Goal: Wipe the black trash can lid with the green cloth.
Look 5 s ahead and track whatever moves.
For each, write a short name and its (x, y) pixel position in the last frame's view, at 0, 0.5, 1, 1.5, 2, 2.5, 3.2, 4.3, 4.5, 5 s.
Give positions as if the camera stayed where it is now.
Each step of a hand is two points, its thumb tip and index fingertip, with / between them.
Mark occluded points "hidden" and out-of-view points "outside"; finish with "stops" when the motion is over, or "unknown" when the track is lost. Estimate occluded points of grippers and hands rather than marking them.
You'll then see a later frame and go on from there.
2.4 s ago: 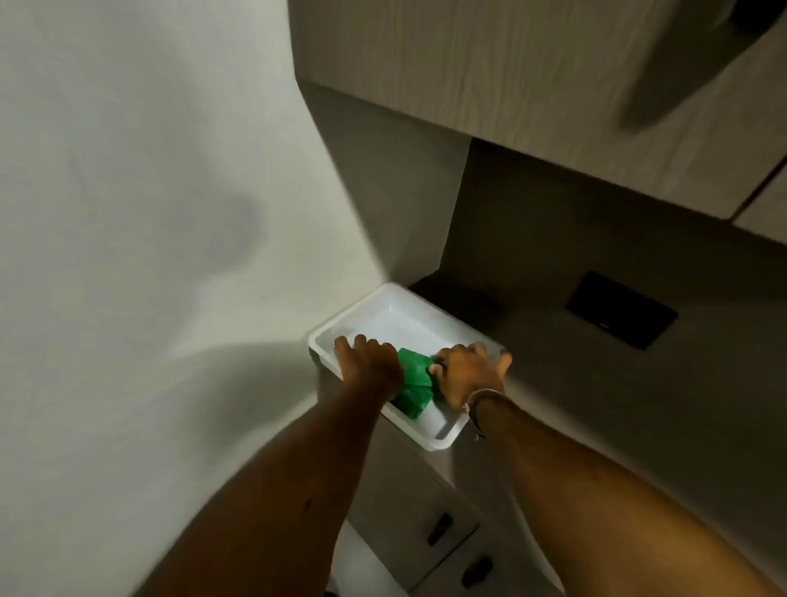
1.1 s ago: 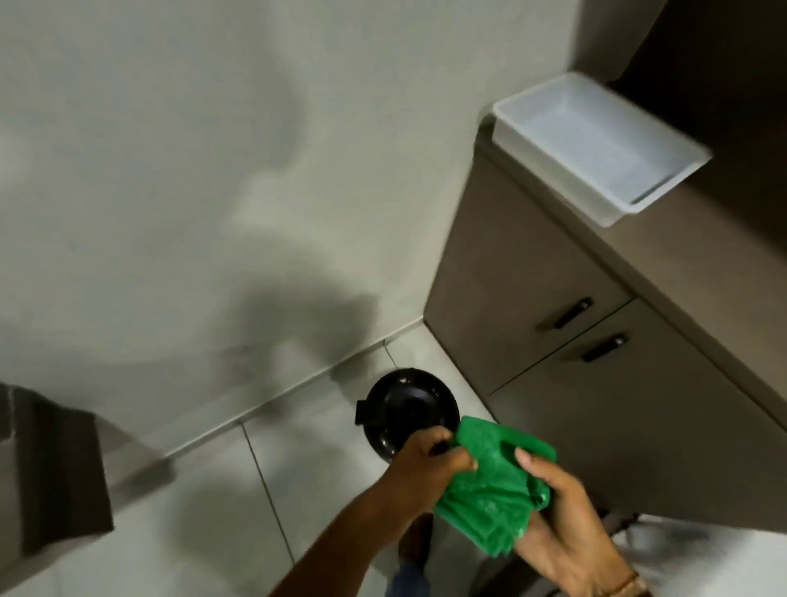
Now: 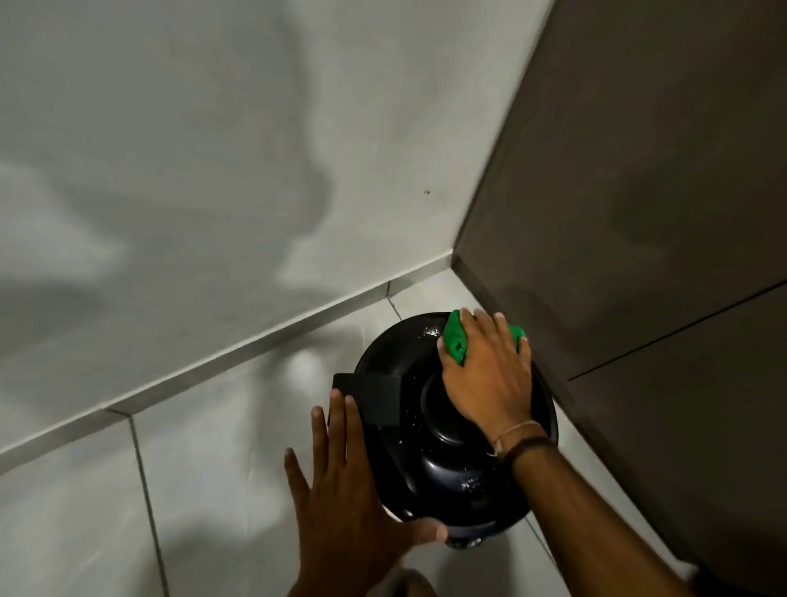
green cloth: (477, 338) (385, 342) (402, 347) (529, 409) (436, 502) (389, 369) (399, 351) (450, 463) (411, 434) (511, 510)
left hand: (458, 528)/(341, 399) (457, 537)/(336, 392) (458, 547)/(331, 395) (458, 567)/(350, 399) (412, 488)/(344, 402) (446, 550)/(339, 402) (444, 547)/(343, 396) (445, 549)/(351, 396) (447, 546)/(357, 395) (454, 559)/(362, 396)
right hand: (439, 338)/(462, 306) (359, 363)/(356, 340) (380, 367)/(372, 331) (509, 412)/(518, 372) (399, 556)/(387, 479) (368, 387)/(364, 353) (384, 368)/(374, 350) (423, 503)/(408, 439) (387, 478)/(370, 421) (499, 549)/(475, 499)

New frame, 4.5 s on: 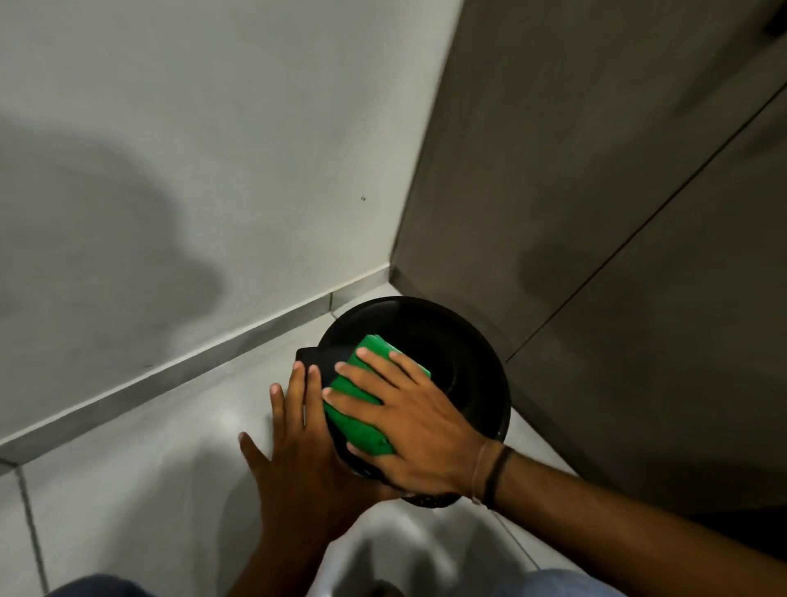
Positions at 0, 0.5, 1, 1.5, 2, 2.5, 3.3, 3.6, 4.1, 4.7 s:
green cloth: (371, 394) (474, 458) (437, 365) (412, 356) (434, 368) (490, 378) (393, 401) (370, 395) (453, 405) (484, 445)
left hand: (420, 482)/(313, 367) (427, 494)/(318, 368) (428, 489)/(320, 369) (426, 490)/(323, 363) (430, 484)/(325, 364) (430, 486)/(325, 362) (418, 468)/(316, 360) (414, 464)/(317, 364) (430, 479)/(323, 361) (429, 483)/(321, 362)
right hand: (352, 441)/(329, 387) (468, 503)/(439, 451) (412, 396)/(402, 346) (381, 378)/(380, 328) (400, 391)/(398, 343) (477, 379)/(480, 342) (366, 452)/(348, 392) (349, 437)/(330, 392) (425, 427)/(422, 378) (456, 458)/(471, 401)

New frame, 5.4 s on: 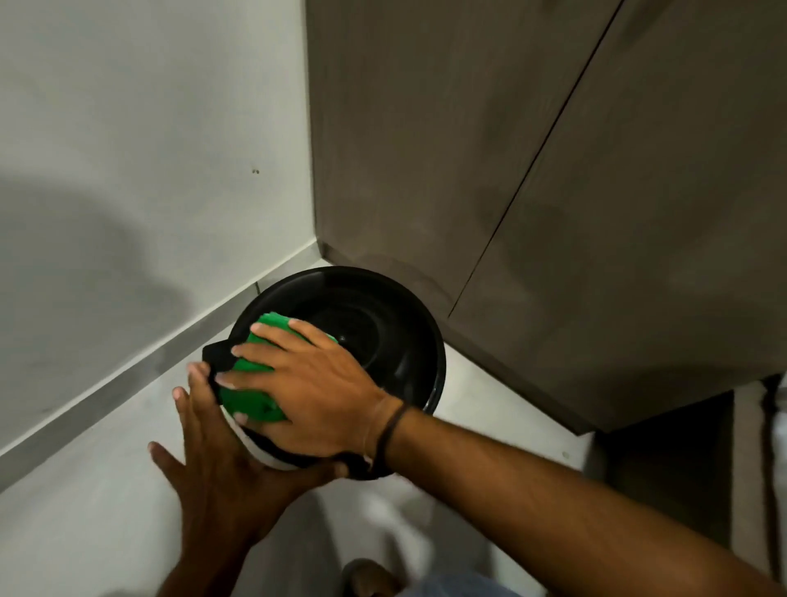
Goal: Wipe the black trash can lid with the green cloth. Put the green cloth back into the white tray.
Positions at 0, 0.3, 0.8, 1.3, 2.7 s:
green cloth: (268, 367) (327, 306) (367, 423) (400, 429) outside
left hand: (346, 471)/(208, 363) (347, 473)/(220, 366) (343, 458)/(225, 365) (298, 337)/(260, 345) outside
right hand: (242, 416)/(229, 376) (305, 329)/(303, 286) (335, 442)/(331, 390) (459, 313)/(362, 347) outside

